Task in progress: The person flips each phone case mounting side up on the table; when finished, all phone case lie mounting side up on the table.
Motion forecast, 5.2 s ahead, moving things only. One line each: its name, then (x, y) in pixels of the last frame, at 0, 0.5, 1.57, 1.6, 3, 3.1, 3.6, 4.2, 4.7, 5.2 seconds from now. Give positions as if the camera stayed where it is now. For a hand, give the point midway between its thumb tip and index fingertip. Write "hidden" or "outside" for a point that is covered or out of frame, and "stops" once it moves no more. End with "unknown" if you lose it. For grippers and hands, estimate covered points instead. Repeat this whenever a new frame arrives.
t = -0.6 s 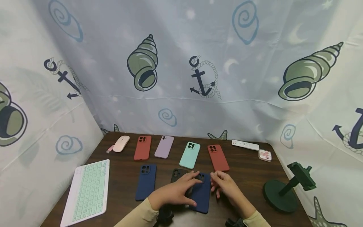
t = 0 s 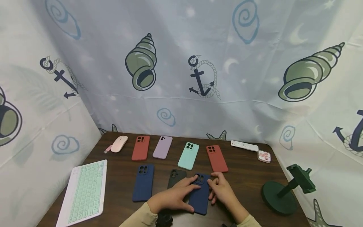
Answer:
left hand: (193, 197) (193, 196) (194, 195) (194, 195) (192, 190) (192, 190) (190, 192) (186, 184) (171, 174) (169, 177)
right hand: (203, 177) (203, 177) (202, 180) (202, 180) (198, 186) (198, 186) (200, 187) (192, 178) (179, 172) (181, 173)

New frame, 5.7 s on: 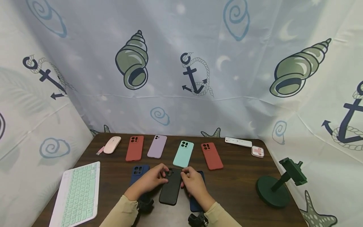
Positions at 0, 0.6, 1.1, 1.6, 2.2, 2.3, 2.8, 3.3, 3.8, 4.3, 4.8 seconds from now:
left hand: (164, 175) (164, 175) (166, 174) (171, 170) (170, 170) (170, 170) (165, 171) (161, 173) (157, 173) (158, 178) (157, 177)
right hand: (177, 171) (175, 170) (174, 170) (171, 169) (169, 170) (169, 171) (167, 178) (169, 178) stops

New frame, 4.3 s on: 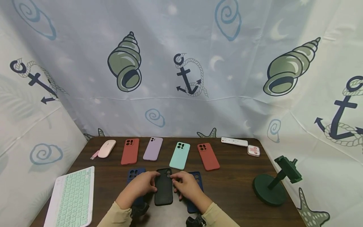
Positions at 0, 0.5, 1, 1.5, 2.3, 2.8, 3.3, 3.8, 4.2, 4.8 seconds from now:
left hand: (154, 180) (154, 179) (153, 171) (131, 171) (127, 176) (127, 176) (128, 177) (128, 174) (129, 171) (131, 173)
right hand: (167, 179) (167, 179) (165, 177) (145, 181) (141, 183) (140, 185) (141, 183) (138, 182) (136, 182) (135, 184)

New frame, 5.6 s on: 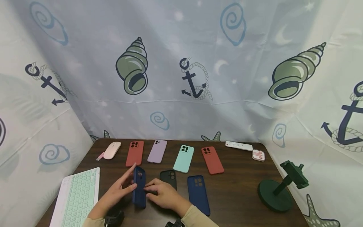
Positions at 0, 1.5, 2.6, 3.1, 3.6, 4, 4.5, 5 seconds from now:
navy blue phone case: (139, 187) (142, 195) (144, 198) stops
left hand: (131, 173) (133, 177) (134, 152) (135, 156) (136, 157) (138, 158) (137, 157) (134, 152)
right hand: (141, 191) (146, 189) (139, 159) (139, 162) stops

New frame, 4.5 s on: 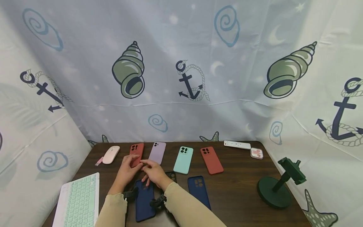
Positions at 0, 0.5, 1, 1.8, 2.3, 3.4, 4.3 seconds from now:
left hand: (137, 160) (134, 155) (129, 154) (128, 162) (129, 166) (144, 157) (156, 163)
right hand: (137, 164) (137, 166) (136, 168) (137, 168) (137, 167) (150, 157) (161, 157)

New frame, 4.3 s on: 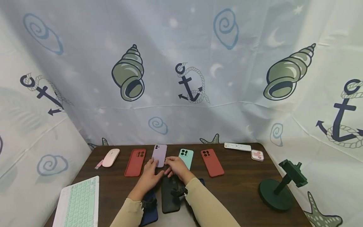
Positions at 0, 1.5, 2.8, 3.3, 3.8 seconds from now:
left hand: (156, 165) (157, 162) (156, 159) (153, 158) (152, 158)

